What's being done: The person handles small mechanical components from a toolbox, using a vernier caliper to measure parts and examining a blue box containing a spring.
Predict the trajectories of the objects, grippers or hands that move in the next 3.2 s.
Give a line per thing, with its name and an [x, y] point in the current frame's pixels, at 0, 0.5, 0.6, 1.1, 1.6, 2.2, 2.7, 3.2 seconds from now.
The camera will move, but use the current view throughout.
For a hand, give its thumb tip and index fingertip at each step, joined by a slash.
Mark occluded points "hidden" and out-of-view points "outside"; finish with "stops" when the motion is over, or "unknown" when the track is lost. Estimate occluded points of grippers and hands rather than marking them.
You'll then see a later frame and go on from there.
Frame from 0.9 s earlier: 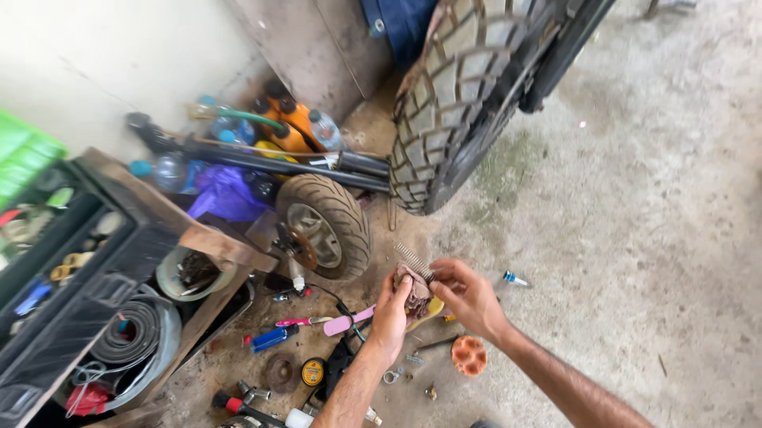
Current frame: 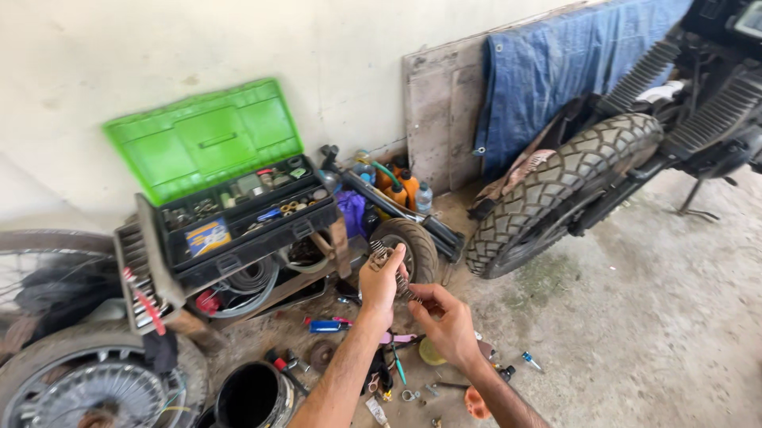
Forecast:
metal coil spring: [395, 276] [370, 289] [370, 291] [366, 285] [342, 241] [320, 198] [321, 196] [316, 202]
small brownish metal carburetor part: [381, 259] [327, 276] [323, 279] [320, 302] [277, 265] [274, 247] [268, 241] [265, 245]
left hand: [402, 247]/[400, 262] [341, 258]/[343, 266] [338, 262]/[340, 270] [343, 305]/[347, 300] [290, 258]/[293, 260] [285, 238]/[289, 240] [280, 228]/[285, 233] [278, 231]/[274, 234]
right hand: [412, 304]/[411, 289] [389, 307]/[391, 286] [386, 304]/[390, 284] [382, 288]/[381, 269] [359, 235]/[361, 224] [335, 183]/[339, 184] [334, 185]/[340, 186] [324, 188]/[332, 186]

